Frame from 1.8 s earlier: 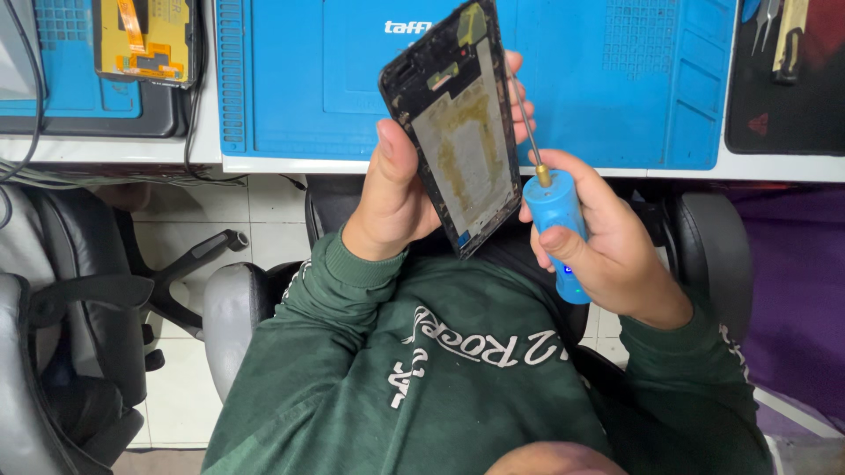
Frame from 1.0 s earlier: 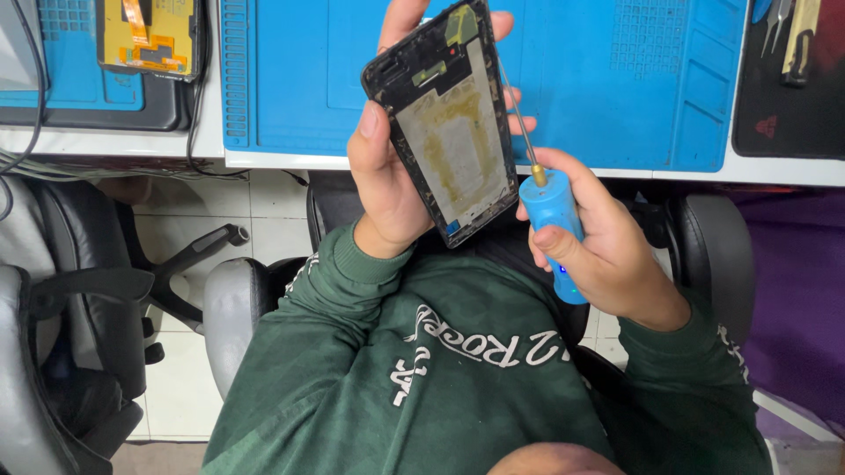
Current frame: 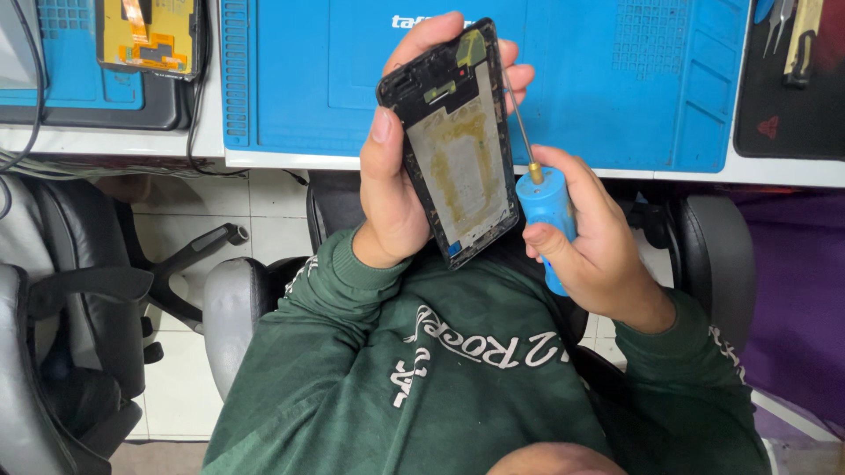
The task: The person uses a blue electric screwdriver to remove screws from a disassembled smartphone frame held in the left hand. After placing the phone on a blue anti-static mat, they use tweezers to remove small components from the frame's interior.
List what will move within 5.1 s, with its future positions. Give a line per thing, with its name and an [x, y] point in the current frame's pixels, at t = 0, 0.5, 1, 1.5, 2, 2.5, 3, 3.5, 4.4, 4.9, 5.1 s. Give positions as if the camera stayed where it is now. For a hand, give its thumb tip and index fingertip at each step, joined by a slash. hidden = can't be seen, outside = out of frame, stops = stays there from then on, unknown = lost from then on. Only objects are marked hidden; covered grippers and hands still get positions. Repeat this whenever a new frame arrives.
black smartphone frame: [452, 144] [449, 144] [450, 143] [447, 145] [449, 156] [456, 162] [457, 164] [452, 164] [443, 156] [461, 165] [459, 165]
blue electric screwdriver: [549, 218] [546, 219] [544, 222] [544, 225] [555, 224] [578, 228] [583, 227] [624, 221] [595, 246] [581, 241] [584, 238]
left hand: [378, 114]/[446, 36] [375, 118]/[444, 39] [378, 123]/[445, 44] [370, 116]/[448, 39] [373, 103]/[466, 44] [380, 90]/[480, 55] [391, 81]/[484, 53] [397, 59]/[504, 57] [358, 51]/[465, 58] [379, 64]/[476, 70] [377, 68]/[477, 75]
right hand: [524, 226]/[533, 154] [523, 229]/[531, 158] [522, 232]/[529, 161] [523, 237]/[529, 165] [533, 236]/[545, 161] [556, 243]/[562, 169] [558, 239]/[566, 166] [588, 251]/[607, 161] [575, 264]/[576, 187] [562, 258]/[559, 185] [565, 255]/[562, 181]

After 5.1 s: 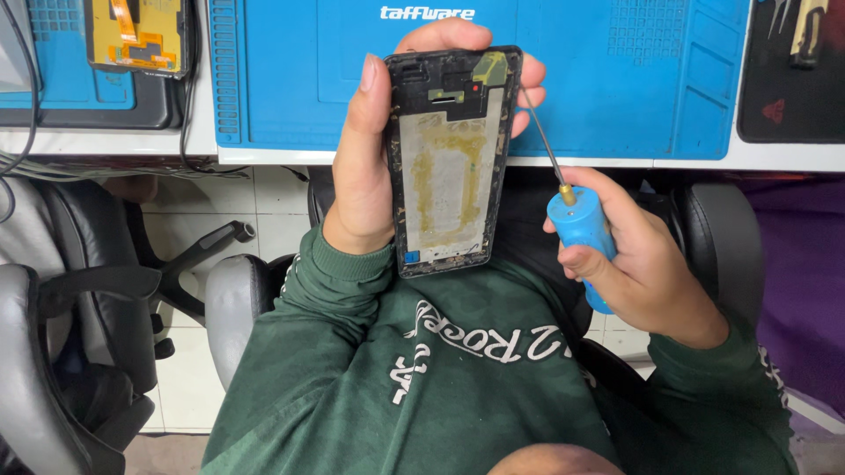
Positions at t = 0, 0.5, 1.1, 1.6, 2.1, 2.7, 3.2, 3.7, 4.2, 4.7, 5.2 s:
black smartphone frame: [450, 162] [454, 164] [453, 159] [453, 157] [454, 166] [451, 176] [451, 181] [448, 181] [445, 179] [453, 182] [452, 175]
blue electric screwdriver: [582, 234] [578, 225] [575, 227] [576, 225] [587, 219] [650, 192] [644, 185] [642, 186] [649, 186] [627, 183] [636, 184]
left hand: [362, 64]/[466, 69] [368, 72]/[470, 69] [362, 74]/[466, 67] [360, 70]/[465, 63] [367, 52]/[479, 61] [411, 51]/[507, 91] [421, 58]/[498, 113] [420, 57]/[503, 104] [419, 60]/[503, 91] [438, 61]/[513, 105] [425, 49]/[506, 90]
right hand: [563, 252]/[560, 175] [560, 241]/[560, 164] [556, 245]/[556, 168] [556, 244]/[559, 163] [559, 235]/[569, 153] [610, 240]/[624, 136] [609, 234]/[616, 127] [605, 238]/[611, 128] [610, 235]/[616, 128] [595, 231]/[604, 119] [600, 233]/[609, 124]

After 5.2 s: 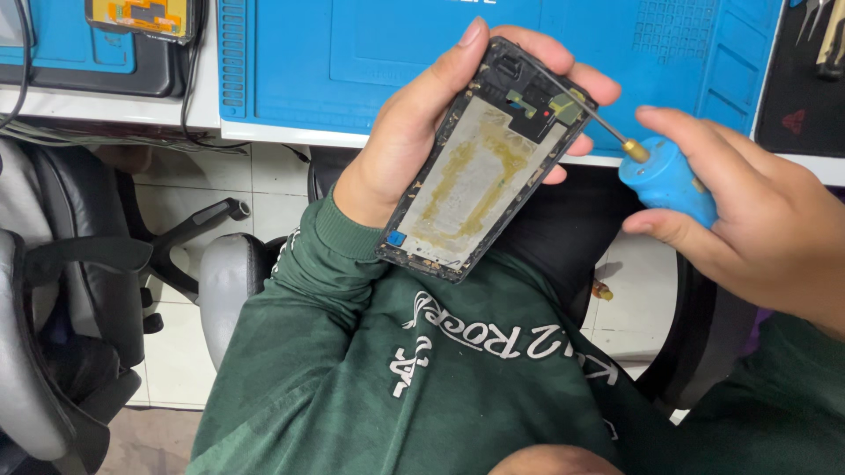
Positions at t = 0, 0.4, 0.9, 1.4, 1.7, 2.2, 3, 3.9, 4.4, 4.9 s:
black smartphone frame: [482, 162] [475, 160] [474, 166] [473, 167] [470, 166] [477, 167] [477, 162] [489, 175] [491, 179] [497, 193]
blue electric screwdriver: [668, 183] [679, 184] [676, 188] [672, 186] [676, 191] [670, 184] [670, 182] [665, 182] [657, 182] [664, 123]
left hand: [467, 22]/[549, 74] [458, 24]/[549, 65] [467, 26]/[546, 90] [467, 26]/[542, 91] [462, 22]/[539, 87] [469, 25]/[547, 89] [471, 23]/[553, 80] [492, 43]/[567, 94] [498, 46]/[572, 102] [516, 35]/[587, 126]
right hand: [625, 232]/[646, 119] [635, 233]/[656, 124] [632, 239]/[648, 126] [631, 236]/[648, 125] [634, 239]/[649, 129] [630, 235]/[648, 121] [629, 233]/[647, 120] [626, 229]/[647, 117] [622, 225]/[637, 118] [611, 161]/[642, 59]

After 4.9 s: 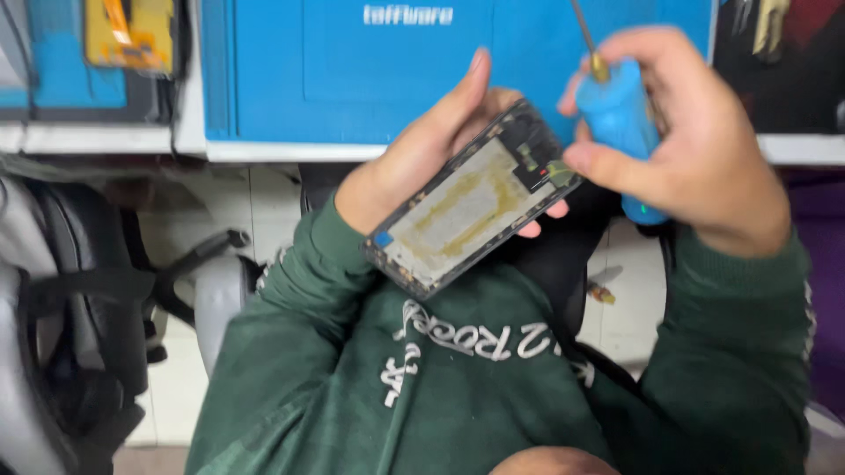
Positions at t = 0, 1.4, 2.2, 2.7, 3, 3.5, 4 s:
black smartphone frame: [471, 198] [384, 112] [400, 120] [410, 127] [421, 128] [442, 80] [464, 79]
blue electric screwdriver: [621, 125] [579, 224] [547, 222] [547, 216] [581, 207] [593, 181] [576, 167]
left hand: [476, 54]/[549, 132] [374, 166]/[440, 41] [409, 161]/[461, 94] [404, 174]/[469, 88] [337, 138]/[468, 105] [405, 42]/[459, 34] [440, 53]/outside
right hand: [577, 163]/[594, 69] [566, 241]/[549, 155] [527, 238]/[516, 164] [529, 230]/[525, 154] [560, 229]/[556, 143] [567, 195]/[562, 118] [552, 174]/[554, 103]

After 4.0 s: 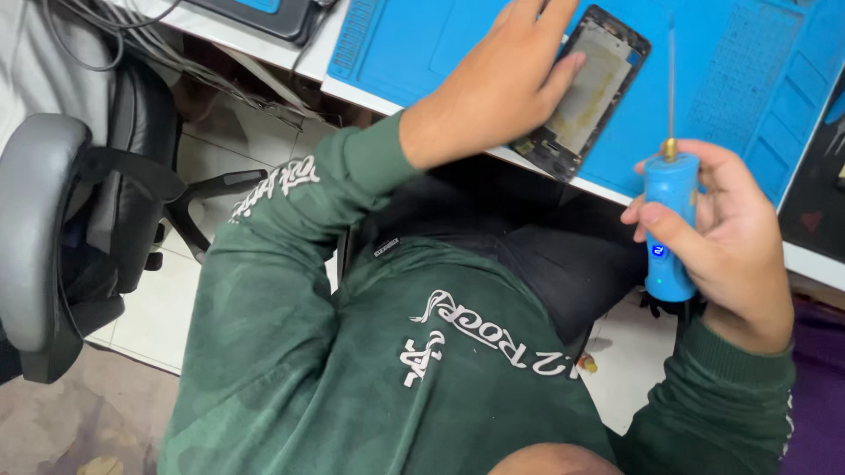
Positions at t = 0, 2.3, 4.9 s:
black smartphone frame: [581, 95] [649, 134] [649, 134]
left hand: [579, 61]/outside outside [596, 120]/[671, 12]

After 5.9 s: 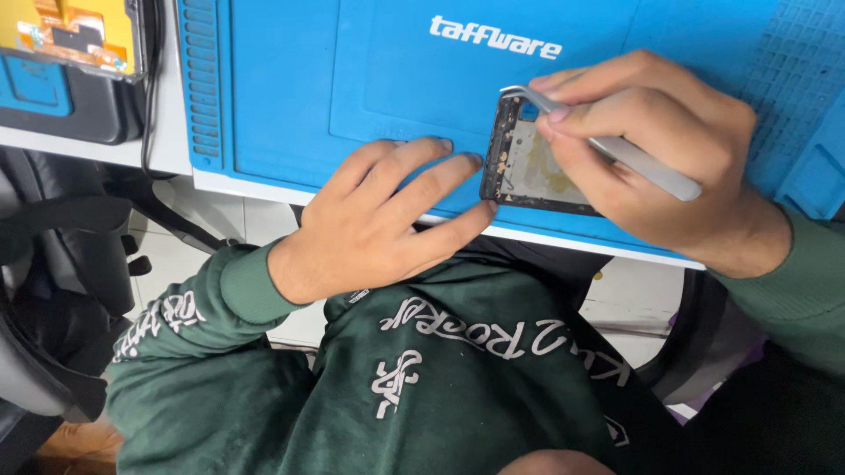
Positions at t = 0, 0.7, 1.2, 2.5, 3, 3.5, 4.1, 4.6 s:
curved metal tweezers: [601, 137] [579, 132] [576, 137] [562, 178] [553, 198] [548, 210] [545, 200] [577, 166]
left hand: [452, 211]/[484, 202] [457, 221]/[478, 201] [458, 221]/[477, 203] [450, 218]/[466, 202] [463, 212]/[449, 119] [460, 214]/[451, 119] [455, 215]/[451, 104] [458, 230]/[459, 109]
right hand: [542, 115]/[566, 118] [519, 115]/[537, 118] [517, 113]/[533, 119] [501, 166]/[526, 161] [486, 194]/[520, 184] [493, 217]/[510, 199] [490, 196]/[500, 186] [512, 160]/[530, 112]

